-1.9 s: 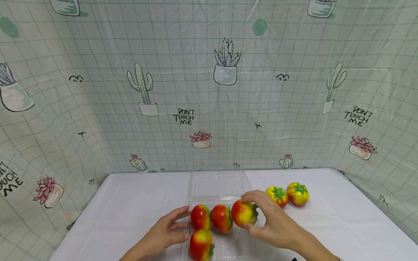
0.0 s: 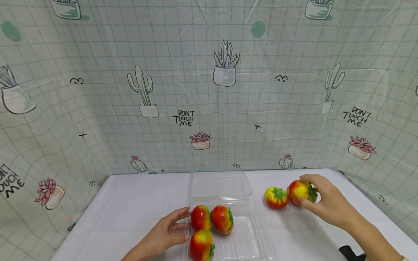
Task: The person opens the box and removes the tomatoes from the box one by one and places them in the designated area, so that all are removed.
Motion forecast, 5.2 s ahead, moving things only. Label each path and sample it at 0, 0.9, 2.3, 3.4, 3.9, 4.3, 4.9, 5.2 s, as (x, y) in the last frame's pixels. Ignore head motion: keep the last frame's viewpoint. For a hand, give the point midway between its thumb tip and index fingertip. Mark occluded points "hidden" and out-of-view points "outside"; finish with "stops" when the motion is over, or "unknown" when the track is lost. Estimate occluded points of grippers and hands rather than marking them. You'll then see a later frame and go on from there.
red and yellow tomato: (301, 193) (321, 185) (318, 192) stops
right hand: (299, 190) (315, 181) (311, 185) (307, 182) (294, 182) (280, 187) (262, 194) (253, 199)

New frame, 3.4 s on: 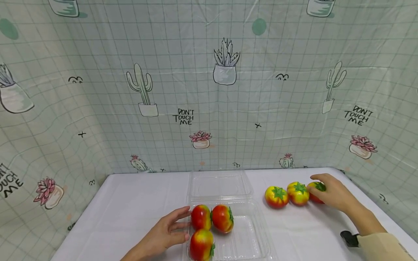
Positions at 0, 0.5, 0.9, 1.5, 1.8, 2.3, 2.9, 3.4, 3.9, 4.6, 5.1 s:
right hand: (308, 182) (294, 182) (281, 186) (263, 194) (253, 198) (239, 206) (231, 211) (226, 213) (223, 214) (222, 216) (222, 218)

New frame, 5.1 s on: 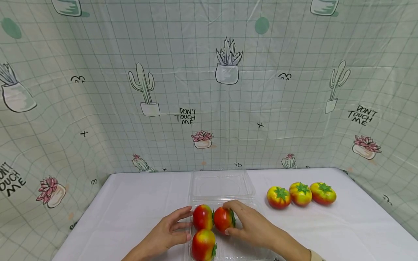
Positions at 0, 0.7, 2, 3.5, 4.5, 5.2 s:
red and yellow tomato: (224, 220) (225, 219) (233, 210) (270, 199) (284, 205) (287, 213)
right hand: (224, 218) (225, 217) (231, 210) (267, 196) (279, 201) (281, 209)

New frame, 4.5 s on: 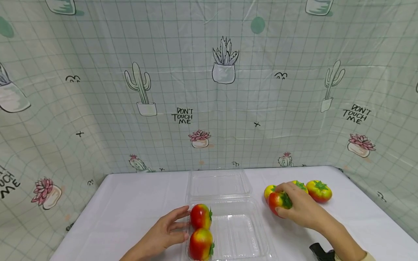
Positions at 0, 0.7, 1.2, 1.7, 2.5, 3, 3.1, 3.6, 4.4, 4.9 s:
red and yellow tomato: (280, 203) (284, 211) (284, 216) stops
right hand: (275, 199) (278, 207) (279, 212) (276, 213) (274, 212) (271, 203) (271, 203) (264, 207) (250, 221) (239, 230)

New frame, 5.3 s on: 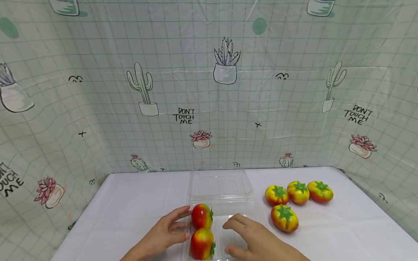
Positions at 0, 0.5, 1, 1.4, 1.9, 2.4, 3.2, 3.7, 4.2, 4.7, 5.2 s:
red and yellow tomato: (202, 244) (202, 244) (202, 244) (203, 244) (203, 243) (203, 243) (209, 242) (217, 232) (225, 219) (232, 216) (242, 208)
right hand: (225, 237) (210, 238) (205, 238) (203, 239) (202, 238) (202, 239) (208, 236) (216, 227) (225, 216) (231, 211) (242, 204)

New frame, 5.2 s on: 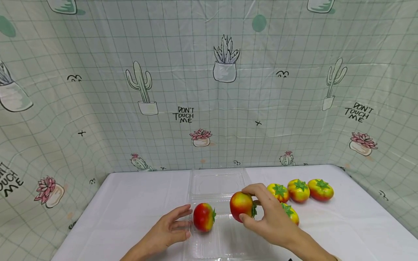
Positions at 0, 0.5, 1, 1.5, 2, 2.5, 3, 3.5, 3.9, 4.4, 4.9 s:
red and yellow tomato: (242, 207) (255, 205) (271, 200) (289, 194) (299, 192) (304, 197) (308, 205) (308, 209) stops
right hand: (242, 203) (253, 200) (271, 196) (287, 189) (294, 186) (299, 190) (301, 202) (300, 207) (299, 208) (299, 208) (299, 204)

